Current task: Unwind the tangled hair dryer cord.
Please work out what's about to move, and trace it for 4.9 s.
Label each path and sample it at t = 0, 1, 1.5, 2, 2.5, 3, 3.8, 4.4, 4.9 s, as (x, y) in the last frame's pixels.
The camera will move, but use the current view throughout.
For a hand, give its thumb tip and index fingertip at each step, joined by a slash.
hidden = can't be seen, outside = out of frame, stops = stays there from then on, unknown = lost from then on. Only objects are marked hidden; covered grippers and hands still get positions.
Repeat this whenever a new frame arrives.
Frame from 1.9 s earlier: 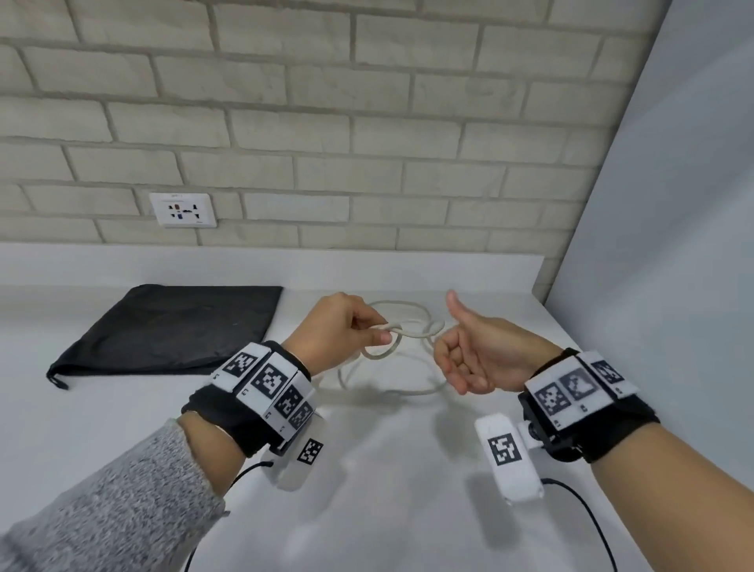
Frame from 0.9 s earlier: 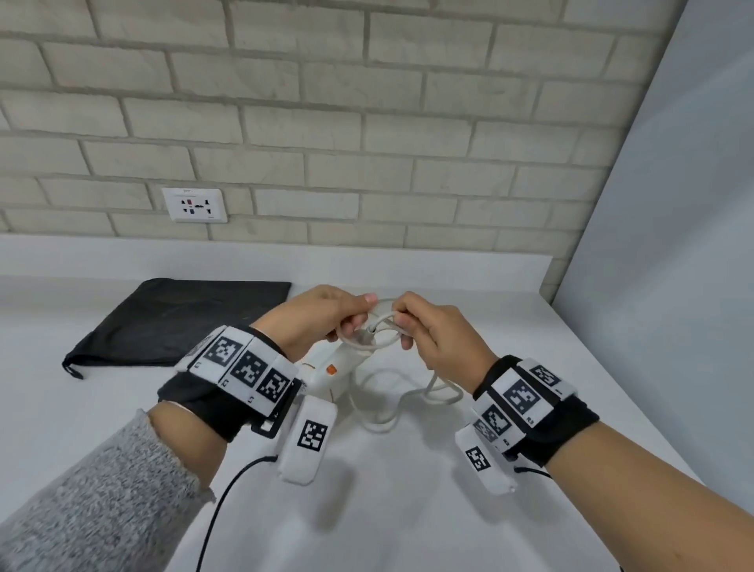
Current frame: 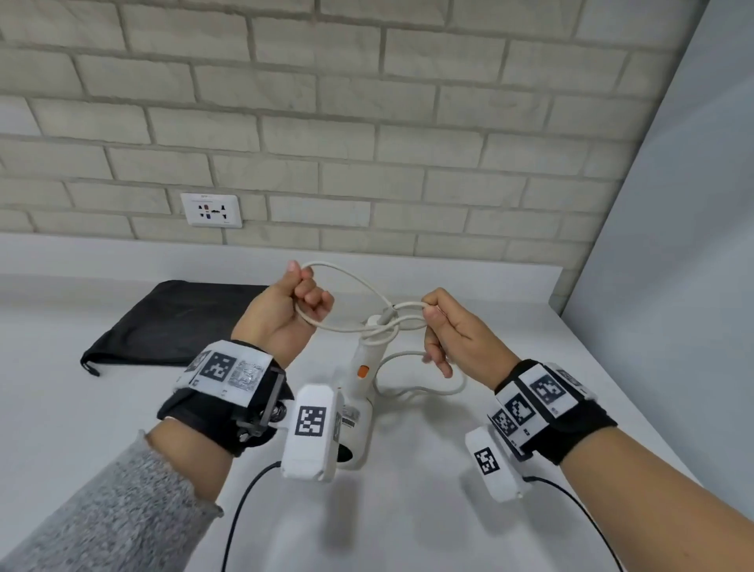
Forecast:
white hair dryer with cord: (358, 392) (359, 397) (369, 388) (374, 390) (376, 403) (371, 404) (405, 414) (399, 410) (411, 400)
left hand: (295, 257)/(304, 272) (413, 285)/(406, 303) (344, 270)/(350, 270) (389, 258)/(385, 269) (270, 224)/(279, 235) (401, 321)/(416, 330) (225, 237)/(242, 261) (434, 299)/(433, 321) (253, 174)/(271, 181)
right hand: (426, 308)/(425, 324) (421, 301)/(428, 314) (412, 320)/(409, 329) (399, 309)/(387, 308) (447, 306)/(454, 323) (420, 295)/(427, 304) (464, 298)/(468, 320) (443, 287)/(448, 305) (512, 302)/(509, 324)

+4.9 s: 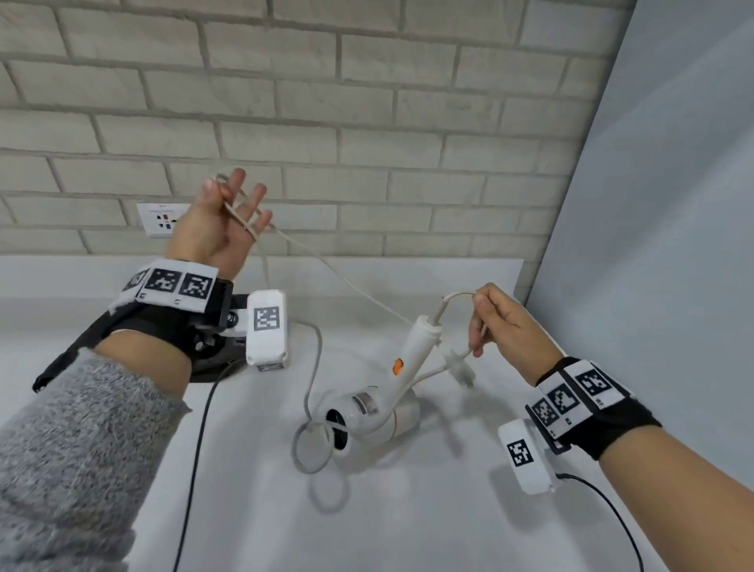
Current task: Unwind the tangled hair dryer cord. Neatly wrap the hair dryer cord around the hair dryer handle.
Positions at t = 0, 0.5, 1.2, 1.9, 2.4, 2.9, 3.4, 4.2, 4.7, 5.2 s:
white hair dryer with cord: (384, 395) (400, 414) (447, 366) (366, 375) (283, 335) (239, 342) (291, 367) (316, 371) (343, 377) (331, 383)
left hand: (212, 181)/(231, 187) (395, 285)/(408, 293) (373, 333)/(374, 352) (395, 251)/(400, 273) (272, 211)/(278, 232) (234, 231)/(241, 250) (276, 250)/(284, 265) (307, 261)/(319, 276) (347, 274)/(360, 289) (320, 259)/(324, 222)
right hand: (474, 294)/(473, 315) (439, 286)/(441, 303) (478, 217)/(477, 239) (406, 223)/(408, 235) (454, 315)/(459, 337) (484, 297)/(487, 320) (439, 262)/(419, 257) (437, 339)/(426, 297) (345, 306)/(342, 316) (392, 336)/(379, 343)

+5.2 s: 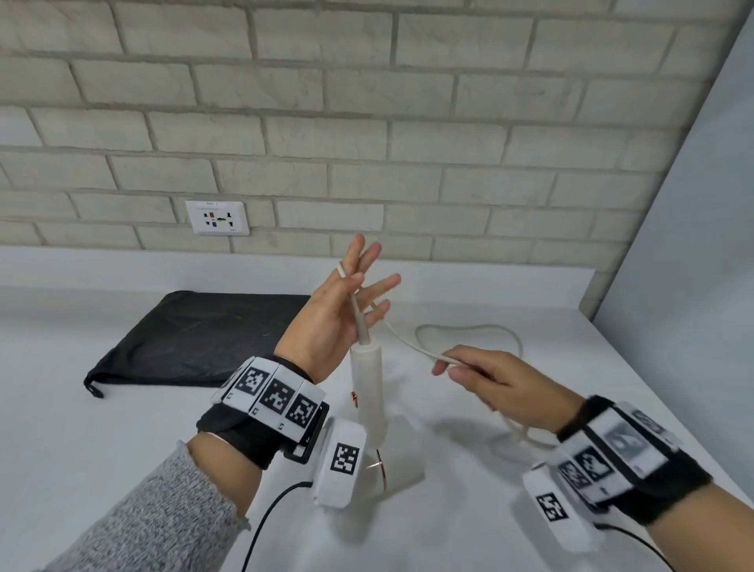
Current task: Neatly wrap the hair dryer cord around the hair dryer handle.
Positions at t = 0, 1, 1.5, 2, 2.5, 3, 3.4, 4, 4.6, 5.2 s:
white hair dryer with cord: (373, 419) (374, 406) (381, 391) (363, 408) (360, 390) (367, 411) (354, 406) (365, 411) stops
left hand: (366, 273)/(372, 230) (350, 249)/(367, 285) (427, 269)/(440, 320) (383, 257)/(408, 233) (421, 279)/(456, 296) (393, 275)/(401, 309) (386, 259)/(396, 313) (401, 291)/(409, 310) (395, 270)/(398, 305) (409, 268)/(406, 310)
right hand: (446, 366)/(430, 374) (418, 364)/(405, 362) (435, 276)/(448, 274) (380, 357)/(374, 344) (442, 282)/(449, 291) (382, 310)/(365, 308) (420, 326)/(422, 329) (425, 294)/(424, 318) (416, 282)/(390, 298) (408, 310)/(395, 303)

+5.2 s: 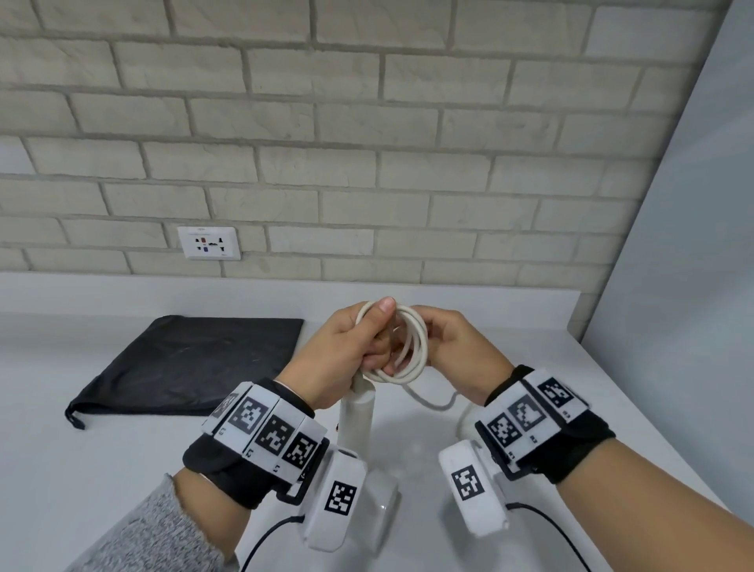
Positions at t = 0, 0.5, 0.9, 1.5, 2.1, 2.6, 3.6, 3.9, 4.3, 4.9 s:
left hand: (396, 297)/(393, 339) (395, 299)/(401, 321) (403, 304)/(391, 326) (366, 285)/(360, 313) (364, 288)/(359, 312) (387, 295)/(383, 316) (382, 292)/(375, 320) (374, 292)/(368, 324) (380, 284)/(374, 310) (380, 284)/(382, 313)
right hand: (396, 337)/(384, 330) (394, 333)/(395, 336) (435, 341)/(419, 337) (556, 355)/(554, 358) (548, 353)/(562, 377) (438, 364)/(422, 347) (397, 316)/(384, 311) (400, 363)/(400, 323) (487, 363)/(490, 373) (496, 409)/(482, 424)

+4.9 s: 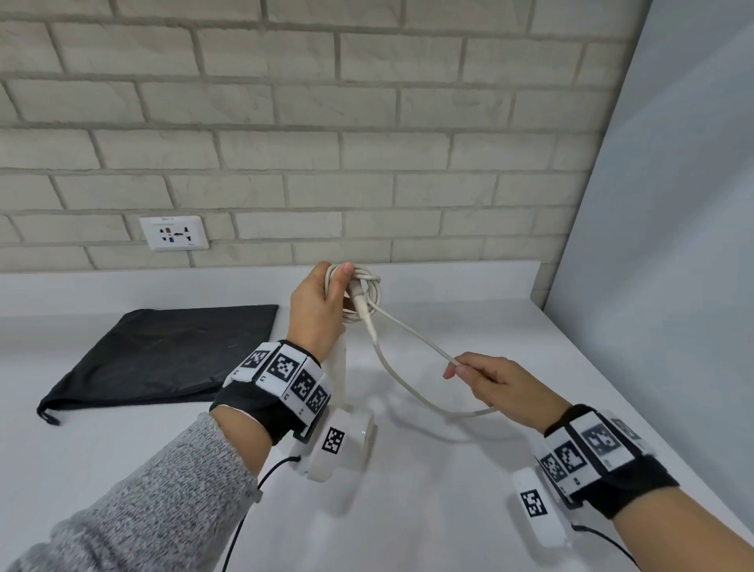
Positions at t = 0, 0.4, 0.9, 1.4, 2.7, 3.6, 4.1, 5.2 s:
white hair dryer with cord: (338, 399) (335, 403) (352, 416) (353, 416) (360, 427) (339, 404) (341, 417) (341, 435)
left hand: (344, 259)/(347, 285) (337, 256)/(344, 281) (366, 266)/(362, 306) (384, 272)/(378, 305) (373, 318)/(378, 305) (391, 305)/(379, 292) (396, 292)/(379, 304) (377, 280)/(361, 294)
right hand: (457, 366)/(445, 381) (434, 364)/(411, 350) (371, 339)/(373, 349) (398, 263)/(387, 316) (399, 327)/(420, 338) (521, 201)/(510, 250) (397, 149)/(410, 173) (418, 178)/(400, 122)

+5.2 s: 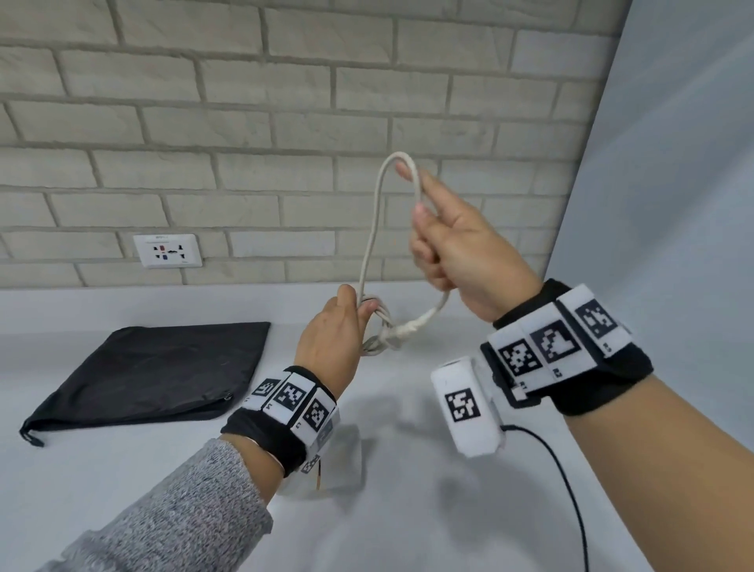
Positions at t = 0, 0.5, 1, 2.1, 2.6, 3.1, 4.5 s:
white hair dryer with cord: (339, 448) (330, 444) (319, 437) (350, 452) (353, 448) (356, 448) (342, 430)
left hand: (373, 298)/(357, 311) (358, 302)/(352, 313) (349, 309)/(339, 334) (391, 332)/(372, 343) (390, 323)/(376, 306) (389, 317)/(382, 305) (362, 286)/(355, 309)
right hand: (413, 205)/(397, 156) (413, 275)/(403, 262) (415, 297)/(396, 309) (383, 351)/(374, 364) (395, 330)/(388, 332) (375, 330)/(372, 341) (476, 281)/(458, 293)

